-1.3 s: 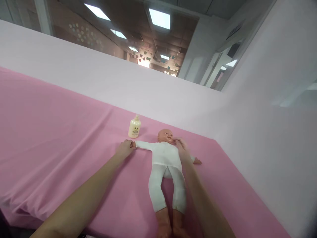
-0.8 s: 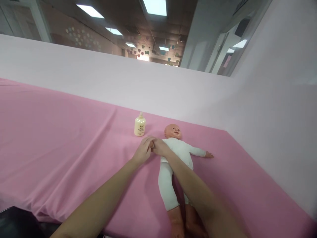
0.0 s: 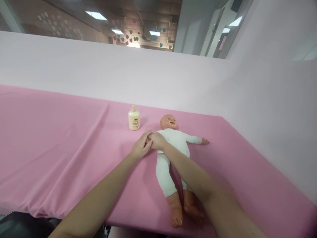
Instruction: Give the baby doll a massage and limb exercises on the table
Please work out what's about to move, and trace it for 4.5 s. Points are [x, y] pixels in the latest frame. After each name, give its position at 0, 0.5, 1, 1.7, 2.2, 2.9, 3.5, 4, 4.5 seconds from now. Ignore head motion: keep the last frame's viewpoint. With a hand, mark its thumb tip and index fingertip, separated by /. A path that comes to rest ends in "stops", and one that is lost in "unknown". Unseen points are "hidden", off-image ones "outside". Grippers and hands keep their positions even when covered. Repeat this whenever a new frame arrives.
left hand: [151, 140]/[152, 131] [149, 138]/[147, 128] [151, 140]/[147, 129] [151, 139]/[149, 137] [140, 132]/[139, 132] [134, 130]/[134, 131] [131, 129]/[130, 132] [122, 128]/[122, 130] [153, 143]/[151, 148]
right hand: [148, 143]/[147, 142] [146, 137]/[145, 135] [147, 140]/[147, 138] [146, 144]/[146, 140] [145, 141]/[147, 139] [144, 141]/[147, 138] [143, 142]/[145, 139] [142, 141]/[145, 139] [167, 161]/[156, 158]

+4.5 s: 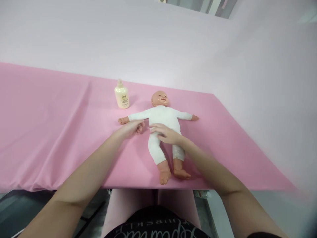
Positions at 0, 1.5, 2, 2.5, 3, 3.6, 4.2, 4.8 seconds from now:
left hand: [145, 120]/[143, 125] [162, 138]/[171, 149] [165, 146]/[170, 158] [165, 143]/[163, 162] [165, 144]/[165, 162] [167, 144]/[161, 161] [162, 153]/[164, 159] [159, 163]/[169, 159]
right hand: [159, 135]/[148, 134] [164, 175]/[160, 165] [163, 180]/[162, 180] [159, 189]/[161, 179] [158, 184]/[162, 177] [157, 181]/[161, 176] [161, 182]/[163, 174] [166, 179]/[175, 166]

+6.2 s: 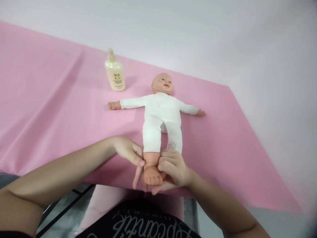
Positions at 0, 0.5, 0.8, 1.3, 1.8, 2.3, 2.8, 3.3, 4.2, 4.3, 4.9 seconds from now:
left hand: [144, 171]/[146, 186] [128, 183]/[130, 199] [127, 187]/[136, 202] [130, 178]/[154, 189] [143, 154]/[162, 164] [151, 146]/[160, 157] [156, 133]/[166, 144] [154, 128]/[164, 142] [147, 120]/[161, 130] [147, 119]/[161, 131] [156, 131]/[165, 150]
right hand: [146, 193]/[163, 175] [140, 188]/[158, 178] [142, 187]/[151, 178] [151, 165]/[160, 161] [157, 154]/[166, 154] [163, 140]/[169, 146] [171, 131]/[180, 118] [184, 129]/[178, 125] [160, 156]/[162, 156] [157, 163]/[161, 158] [158, 174]/[156, 169]

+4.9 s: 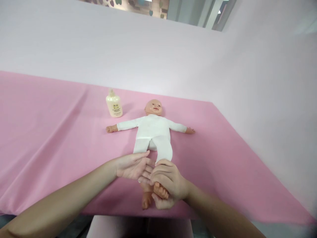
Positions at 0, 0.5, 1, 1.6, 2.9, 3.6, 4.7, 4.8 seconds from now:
left hand: [150, 150]/[160, 168] [147, 153]/[160, 172] [145, 156]/[159, 173] [138, 153]/[160, 166] [143, 154]/[161, 167] [145, 158]/[161, 175] [147, 162]/[162, 182] [147, 162]/[162, 181]
right hand: [154, 192]/[152, 186] [157, 196]/[152, 186] [146, 201]/[145, 178] [154, 176]/[157, 175] [151, 196]/[155, 167] [158, 188]/[156, 186] [170, 210]/[159, 181] [173, 207]/[158, 182]

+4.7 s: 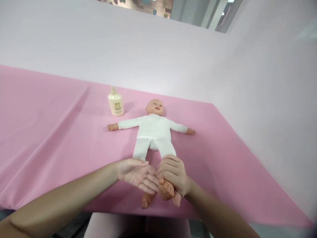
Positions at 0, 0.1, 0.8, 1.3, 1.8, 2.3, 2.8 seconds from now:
left hand: [147, 162]/[162, 182] [148, 162]/[162, 182] [148, 164]/[162, 189] [144, 168]/[159, 189] [138, 163]/[153, 178] [133, 155]/[151, 169] [133, 148]/[148, 156]
right hand: [169, 211]/[159, 181] [173, 208]/[158, 182] [154, 214]/[152, 190] [155, 199]/[154, 201] [147, 201]/[156, 199] [141, 206]/[146, 203] [158, 163]/[155, 175]

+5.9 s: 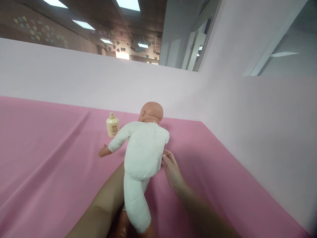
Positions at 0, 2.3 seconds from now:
right hand: [164, 154]/[161, 151] [157, 164]/[162, 147]

